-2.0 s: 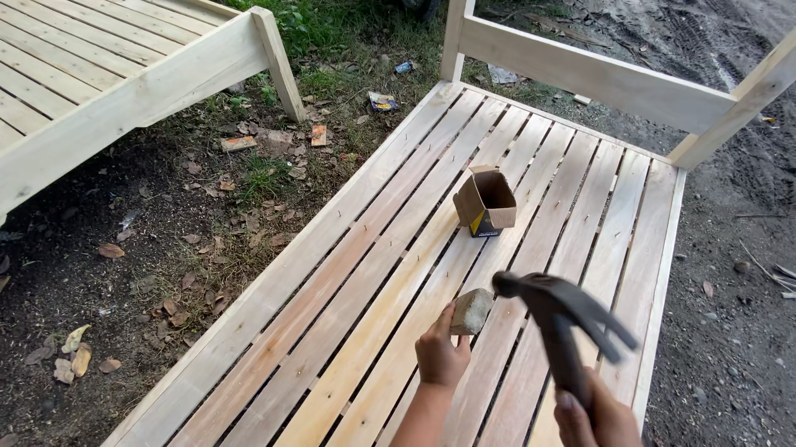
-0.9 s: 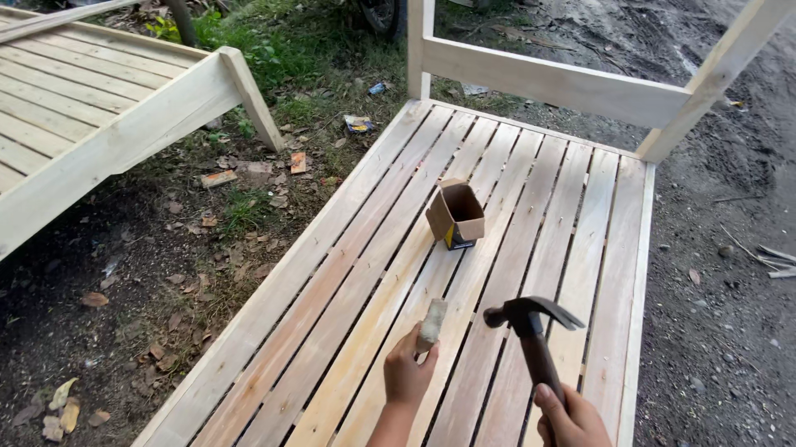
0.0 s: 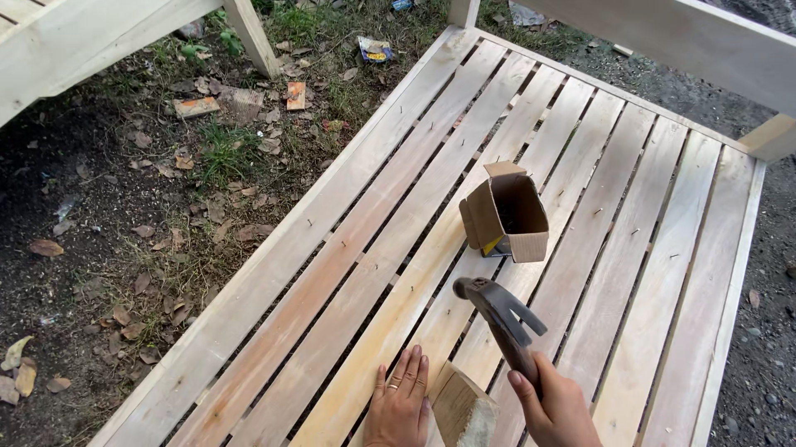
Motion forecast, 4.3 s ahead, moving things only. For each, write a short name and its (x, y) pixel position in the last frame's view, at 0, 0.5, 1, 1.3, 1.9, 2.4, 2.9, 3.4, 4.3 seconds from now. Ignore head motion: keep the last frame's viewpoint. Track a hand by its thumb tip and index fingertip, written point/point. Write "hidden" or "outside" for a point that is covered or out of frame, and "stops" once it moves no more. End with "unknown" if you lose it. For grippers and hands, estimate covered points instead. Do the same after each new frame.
claw hammer with dark wooden handle: (506, 329) (542, 256) (540, 280) (500, 289) (480, 299) (623, 378) (764, 411) (583, 318) (477, 278)
short wooden block: (460, 407) (460, 407) (460, 407) (460, 407) (460, 407) (476, 353) (458, 347) (435, 392) (447, 389)
left hand: (427, 402)/(423, 356) (426, 387)/(421, 342) (429, 378)/(420, 334) (430, 380)/(420, 335) (429, 362)/(420, 316) (496, 331)/(445, 300) (486, 333)/(462, 317) (463, 381)/(450, 375) (452, 371)/(442, 358)
right hand: (520, 377)/(523, 372) (541, 314)/(541, 322) (541, 332)/(535, 329) (505, 326)/(520, 340) (482, 324)/(497, 346) (595, 418)/(605, 427) outside (564, 357)/(573, 366) (477, 309)/(487, 316)

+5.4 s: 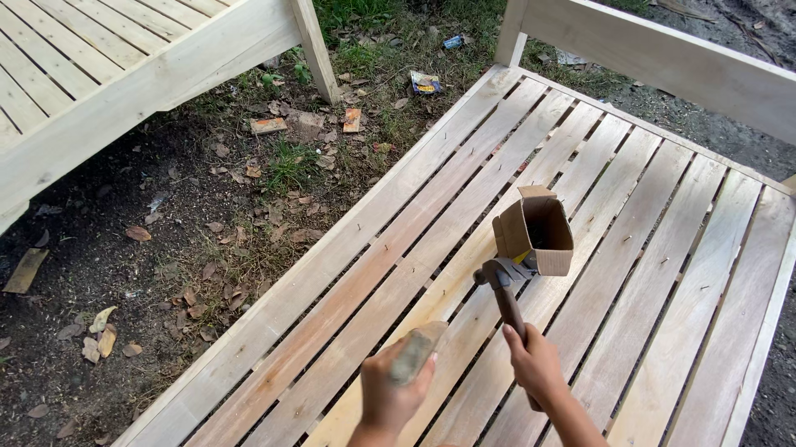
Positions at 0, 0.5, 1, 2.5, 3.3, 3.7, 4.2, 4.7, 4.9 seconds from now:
claw hammer with dark wooden handle: (507, 304) (582, 343) (558, 347) (610, 358) (640, 229) (513, 280) (503, 294) (485, 296) (478, 305)
short wooden block: (415, 351) (468, 333) (461, 329) (451, 330) stops
left hand: (433, 356)/(426, 338) (470, 350)/(460, 314) (466, 344)/(459, 309) (410, 342)/(385, 310) (401, 342)/(384, 311) (399, 345)/(383, 313) (391, 352)/(379, 319) (393, 345)/(380, 311) (395, 342)/(383, 308)
right hand: (506, 327)/(513, 342) (581, 356)/(586, 350) (575, 382)/(586, 370) (557, 349)/(563, 345) (626, 306)/(611, 296) (521, 313)/(529, 317) (519, 322)/(526, 325) (501, 329)/(508, 327) (485, 329)/(501, 334)

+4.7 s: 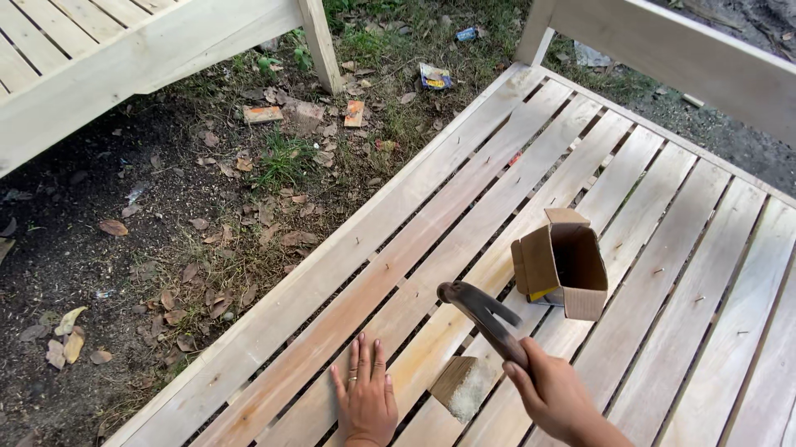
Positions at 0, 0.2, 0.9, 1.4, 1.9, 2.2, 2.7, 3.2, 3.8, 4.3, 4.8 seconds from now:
claw hammer with dark wooden handle: (493, 327) (483, 333) (526, 382) (540, 381) (542, 376) (540, 364) (556, 330) (544, 317) (544, 318) (524, 298) (467, 298)
short wooden block: (461, 387) (461, 387) (401, 440) outside (363, 368) (395, 354) (441, 322) (436, 322) (435, 321) (426, 327) (426, 327)
left hand: (387, 374)/(374, 335) (390, 370)/(378, 332) (420, 409)/(410, 391) (323, 425)/(305, 396) (387, 349)/(378, 336) (416, 342)/(408, 317) (444, 320)/(436, 291) (439, 319)/(430, 290) (436, 326)/(429, 297) (390, 328)/(361, 290) (371, 334)/(350, 303)
right hand: (510, 367)/(517, 363) (490, 362)/(507, 368) (518, 401)/(535, 419) (534, 398)/(543, 424) (537, 389)/(549, 419) (543, 382)/(548, 411) (573, 386)/(572, 404) (553, 374)/(550, 384) (552, 380)/(540, 369) (528, 336)/(524, 356) (488, 334)/(490, 324)

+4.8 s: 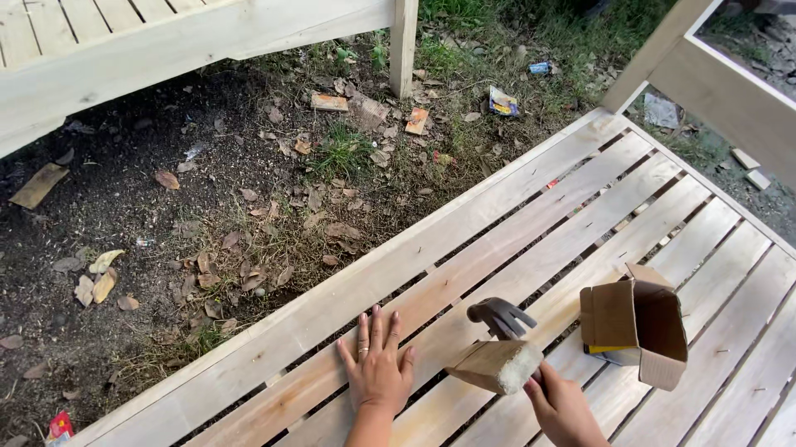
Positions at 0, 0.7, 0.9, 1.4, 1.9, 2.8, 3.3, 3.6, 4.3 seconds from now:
claw hammer with dark wooden handle: (511, 335) (557, 329) (506, 330) (520, 374) (521, 375) (571, 330) (591, 311) (550, 309) (522, 315)
short wooden block: (495, 366) (495, 366) (495, 366) (474, 349) (415, 325) (435, 322) (439, 317) (438, 317) (440, 326)
left hand: (411, 349)/(394, 313) (406, 347)/(390, 311) (400, 346)/(387, 310) (463, 360)/(451, 338) (406, 322)/(394, 307) (429, 325)/(417, 313) (435, 320)/(418, 313) (431, 323)/(417, 313) (380, 352)/(369, 314)
right hand: (528, 377)/(530, 368) (548, 368)/(543, 365) (511, 372)/(519, 388) (511, 395)/(502, 409) (513, 389)/(505, 408) (570, 365)/(557, 380) (584, 382)/(579, 396) (559, 365)/(565, 389) (517, 347)/(516, 361)

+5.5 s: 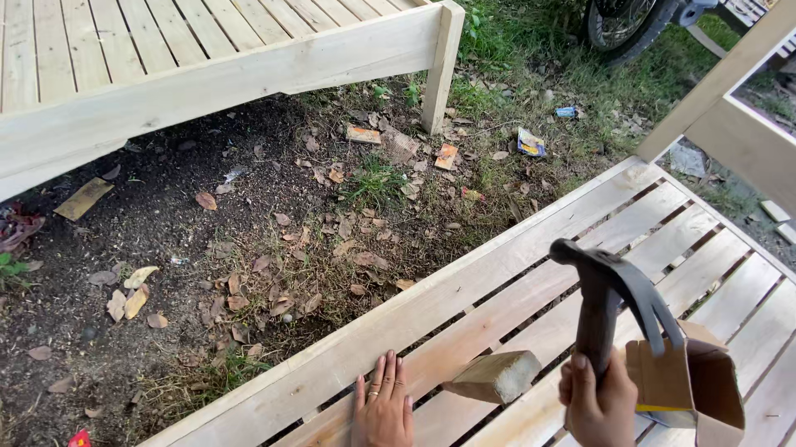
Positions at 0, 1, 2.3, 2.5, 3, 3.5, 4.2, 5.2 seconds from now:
claw hammer with dark wooden handle: (598, 310) (487, 308) outside outside (549, 418) (496, 300) (487, 304) (559, 414)
short wooden block: (494, 376) (494, 376) (460, 397) (453, 418) (284, 367) (386, 437) stops
left hand: (408, 397)/(396, 360) (404, 398)/(395, 352) (476, 373)/(461, 350) (455, 398)/(439, 377) (233, 319)/(205, 301) (361, 436)/(324, 401) outside/(313, 440) outside/(313, 426)
right hand: (576, 366)/(573, 370) (492, 323)/(498, 330) outside outside (542, 440)/outside (491, 336)/(500, 341) (489, 326)/(495, 338) (557, 443)/outside

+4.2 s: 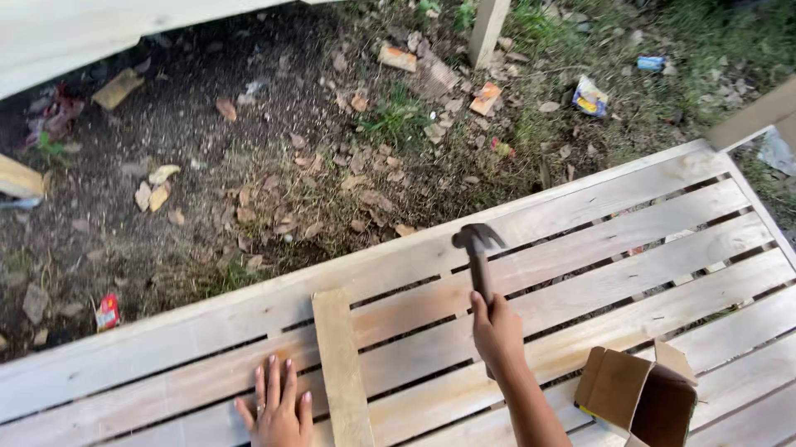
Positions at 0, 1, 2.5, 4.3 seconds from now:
claw hammer with dark wooden handle: (480, 273) (521, 391) outside outside
left hand: (309, 390)/(288, 355) (310, 375)/(288, 345) outside outside
right hand: (475, 295)/(479, 307) (511, 415)/(509, 433) outside outside

